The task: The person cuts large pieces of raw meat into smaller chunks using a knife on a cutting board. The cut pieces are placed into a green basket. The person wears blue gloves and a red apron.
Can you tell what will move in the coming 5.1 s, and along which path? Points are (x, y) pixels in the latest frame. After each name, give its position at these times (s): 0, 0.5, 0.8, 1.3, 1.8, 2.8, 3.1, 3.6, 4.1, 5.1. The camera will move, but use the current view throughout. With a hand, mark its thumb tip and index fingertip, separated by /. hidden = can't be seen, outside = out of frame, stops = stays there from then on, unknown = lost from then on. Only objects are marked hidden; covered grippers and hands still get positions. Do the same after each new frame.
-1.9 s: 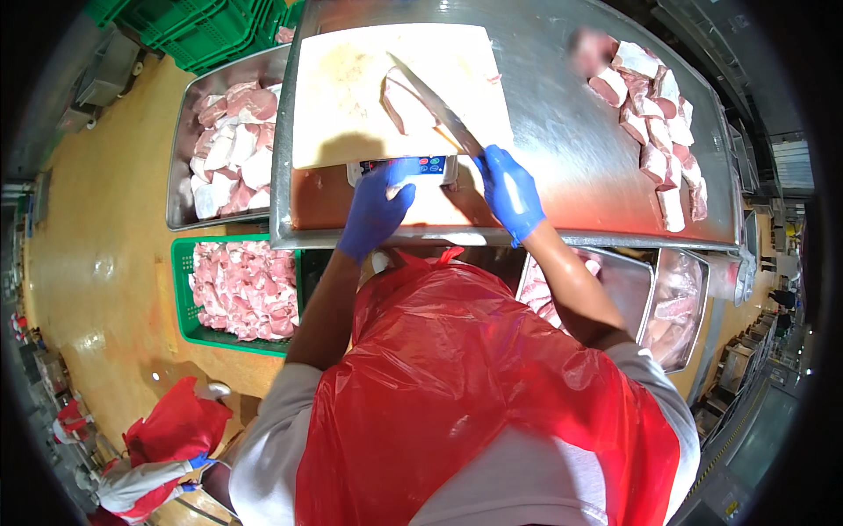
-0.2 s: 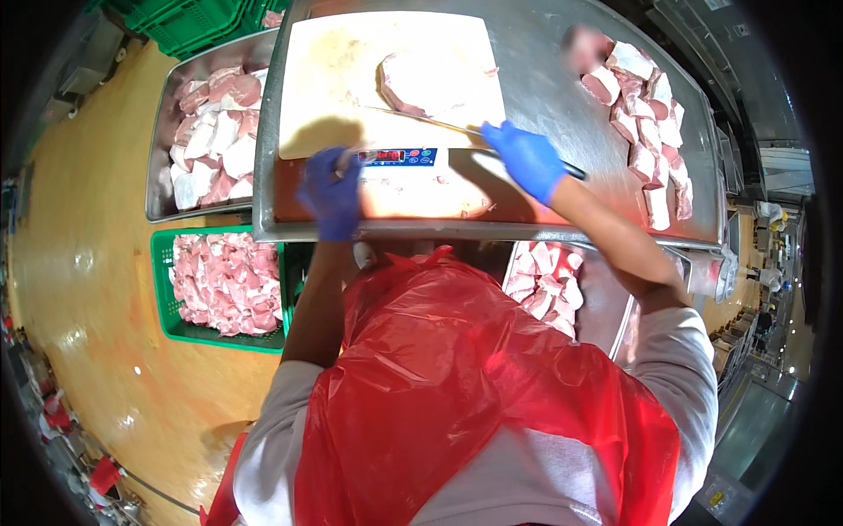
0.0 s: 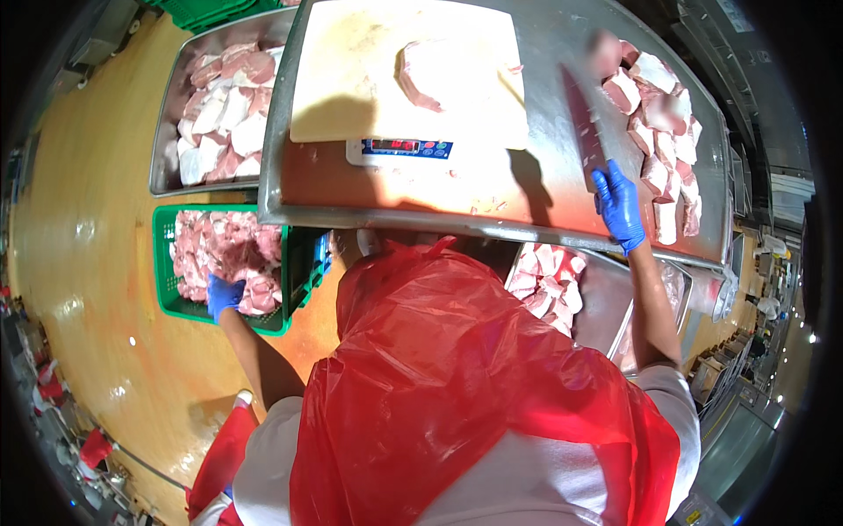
large knife with black handle: (587, 142) (530, 83) outside (506, 71) (602, 238) (613, 257) (611, 262) (605, 270) (605, 218) (451, 66)
rounded pork chunk with white fat: (437, 74) (440, 73) (292, 53) (226, 126) stops
pork chunk with broad fat cap: hidden hidden hidden hidden hidden (660, 113) (625, 130) (571, 141) (460, 64) (395, 70)
left hand: (226, 266)/(203, 259) (206, 244)/(199, 234) (202, 267)/(199, 260) (234, 215)/(231, 204) (599, 134)/(614, 122) (654, 125)/(671, 110) (618, 147)/(645, 127) (593, 144)/(585, 127) (498, 66)/(468, 12) (356, 118)/(349, 98)
right hand: (594, 172)/(592, 168) (533, 75)/(525, 85) outside (504, 101)/(499, 99) (589, 248)/(586, 245) (605, 262)/(598, 262) (602, 270)/(598, 267) (594, 279)/(591, 280) (588, 233)/(586, 224) (470, 117)/(473, 106)

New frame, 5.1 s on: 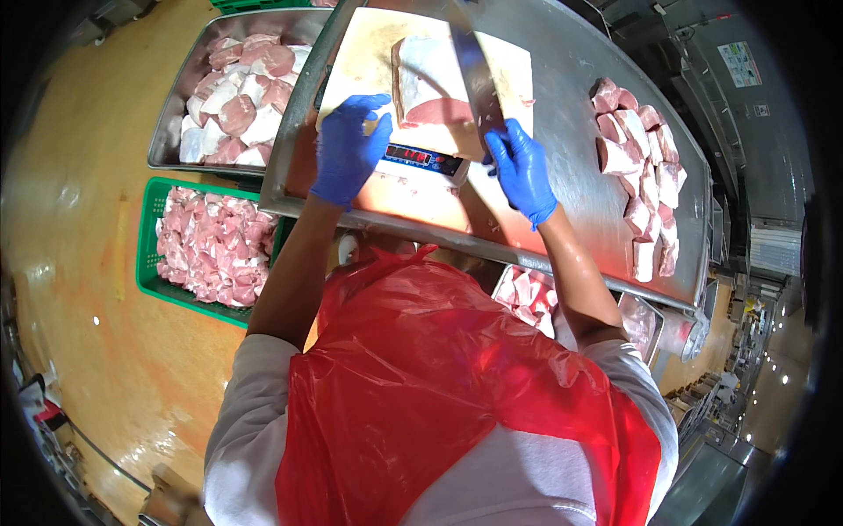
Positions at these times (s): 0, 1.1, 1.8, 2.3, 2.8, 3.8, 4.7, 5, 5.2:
large knife with black handle: (479, 89) (476, 97) (535, 143) (439, 111) (532, 145) (528, 152) (487, 180) (452, 125) (395, 70)
pork chunk with broad fat cap: (432, 83) (437, 81) (465, 90) (452, 74) (452, 74) (436, 86) (419, 83) stops
small meat scrap: hidden hidden hidden (416, 108) (396, 125) hidden hidden hidden hidden
left hand: (387, 120)/(385, 100) (432, 118)/(426, 111) (402, 133)/(400, 127) (414, 122)/(411, 100) (383, 136)/(379, 126) (416, 107)/(437, 97) (349, 141)/(349, 130) (399, 102)/(391, 103) (383, 111)/(376, 111)
right hand: (489, 137)/(492, 128) (519, 144)/(515, 129) (569, 162)/(557, 149) (460, 139)/(458, 133) (558, 192)/(561, 177) (528, 192)/(532, 190) (520, 217)/(519, 201) (469, 194)/(478, 176) (418, 131)/(420, 115)

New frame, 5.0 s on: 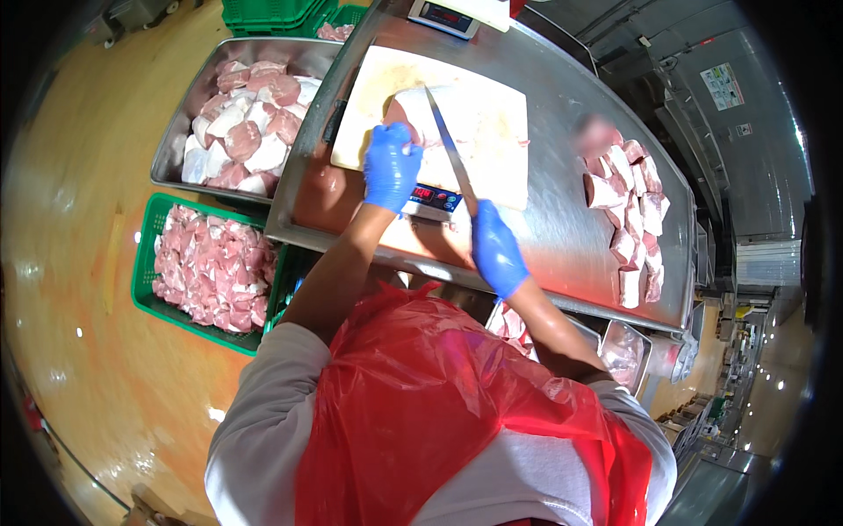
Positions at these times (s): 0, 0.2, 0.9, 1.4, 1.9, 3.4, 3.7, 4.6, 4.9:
large knife with black handle: (457, 164) (409, 110) (429, 149) (445, 190) (529, 232) (415, 122) (455, 195) (514, 226) (561, 206)
pork chunk with broad fat cap: (429, 118) (432, 120) (426, 121) (437, 122) (437, 122) (438, 123) (439, 133) stops
left hand: (410, 141)/(403, 141) (394, 148)/(388, 148) (385, 162)/(375, 159) (350, 166)/(339, 163) (242, 142)/(225, 131) (408, 163)/(407, 158) (392, 169)/(389, 165) (291, 210)/(281, 210) (303, 159)/(286, 145)
right hand: (471, 229)/(480, 213) (427, 169)/(430, 154) (462, 215)/(462, 196) (468, 234)/(473, 220) (518, 246)/(525, 243) (441, 180)/(441, 161) (489, 233)/(487, 219) (544, 252)/(545, 239) (546, 232)/(549, 230)

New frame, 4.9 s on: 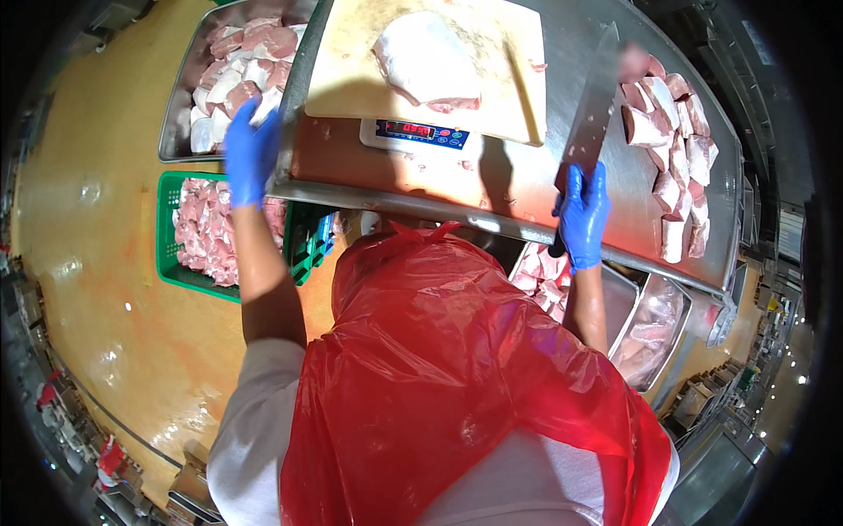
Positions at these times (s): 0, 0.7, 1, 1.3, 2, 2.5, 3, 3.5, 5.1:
large knife with black handle: (587, 142) (515, 113) (409, 50) (456, 100) (486, 126) (407, 75) (564, 162) (563, 129) (471, 105)
fatty meat trimming: hidden hidden (414, 95) (414, 95) (415, 100) (405, 102) (221, 220) hidden hidden
left hand: (279, 116)/(262, 105) (434, 95)/(419, 46) (414, 156)/(416, 138) (384, 149)/(386, 137) (428, 108)/(419, 103) (418, 110)/(407, 106) (228, 215)/(217, 203) (391, 35)/(379, 10) (407, 77)/(396, 67)
right hand: (570, 173)/(574, 170) (523, 163)/(529, 157) (444, 89)/(450, 79) (503, 137)/(500, 122) (530, 174)/(535, 166) (459, 118)/(455, 100) (558, 207)/(569, 191) (547, 177)/(555, 172) (499, 174)/(502, 166)

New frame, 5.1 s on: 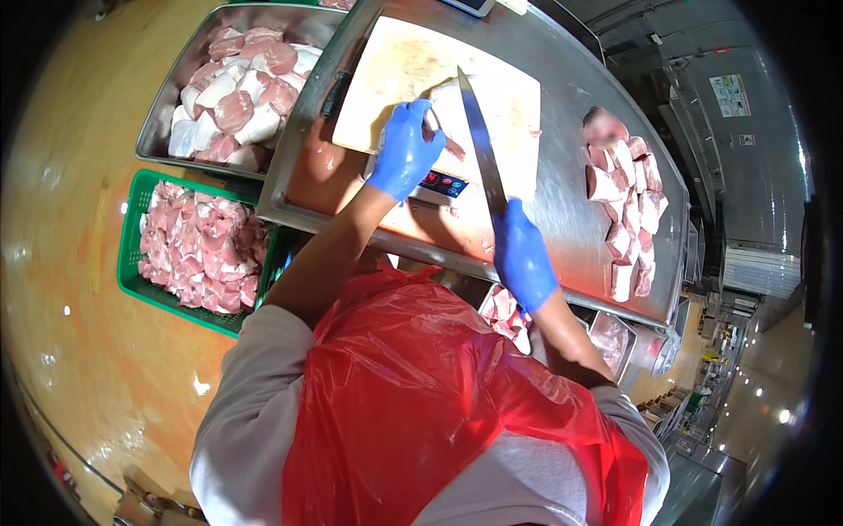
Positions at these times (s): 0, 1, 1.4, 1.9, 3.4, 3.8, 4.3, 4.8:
large knife with black handle: (487, 164) (556, 190) (548, 201) (547, 220) (587, 302) (584, 239) (531, 202) (432, 61)
pork chunk with broad fat cap: (454, 118) (462, 114) (471, 120) (278, 60) stops
thick pink pork chunk: hidden hidden hidden hidden (589, 227) (500, 95) (457, 95) (465, 93)
left hand: (433, 127)/(426, 116) (343, 113)/(321, 70) (477, 146)/(502, 102) (408, 56)/(435, 28) (586, 221)/(582, 222) (518, 121)/(500, 96) (395, 130)/(391, 101) (420, 108)/(412, 98)
right hand: (503, 226)/(506, 219) (534, 225)/(542, 226) (533, 225)/(536, 225) (533, 243)/(535, 243) (578, 309)/(577, 310) (573, 254)/(572, 256) (521, 214)/(522, 216) (439, 109)/(445, 105)

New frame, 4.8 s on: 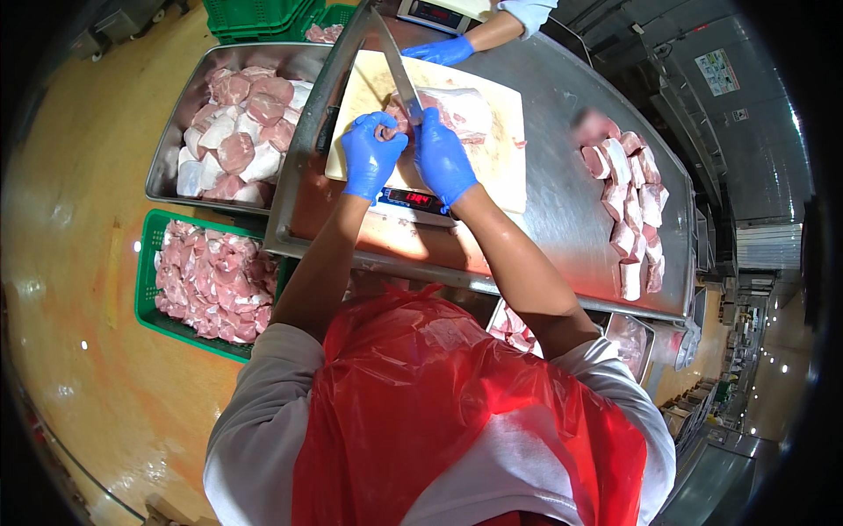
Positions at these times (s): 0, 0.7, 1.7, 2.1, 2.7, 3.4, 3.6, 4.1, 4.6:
large knife with black handle: (406, 89) (474, 189) (403, 117) (455, 199) (401, 110) (529, 222) (528, 186) (545, 224) (534, 192)
thick pink pork chunk: (441, 116) (446, 135) (438, 115) (433, 121) (439, 127) (433, 132) (433, 132) (438, 133) (444, 127)
pink meat trimming: hidden hidden (389, 123) (384, 124) (389, 158) (183, 263) hidden hidden hidden
left hand: (401, 136)/(393, 128) (406, 158)/(395, 149) (409, 148)/(399, 145) (385, 130)/(375, 128) (395, 167)/(387, 177) (192, 278)/(176, 268) (247, 160)/(230, 140) (424, 139)/(407, 113) (404, 121)/(448, 101)
right hand: (418, 135)/(424, 129) (507, 250)/(511, 238) (431, 156)/(435, 145) (485, 243)/(487, 228) (427, 155)/(432, 139) (535, 259)/(542, 253) (522, 229)/(529, 226) (537, 255)/(543, 256) (527, 229)/(533, 227)

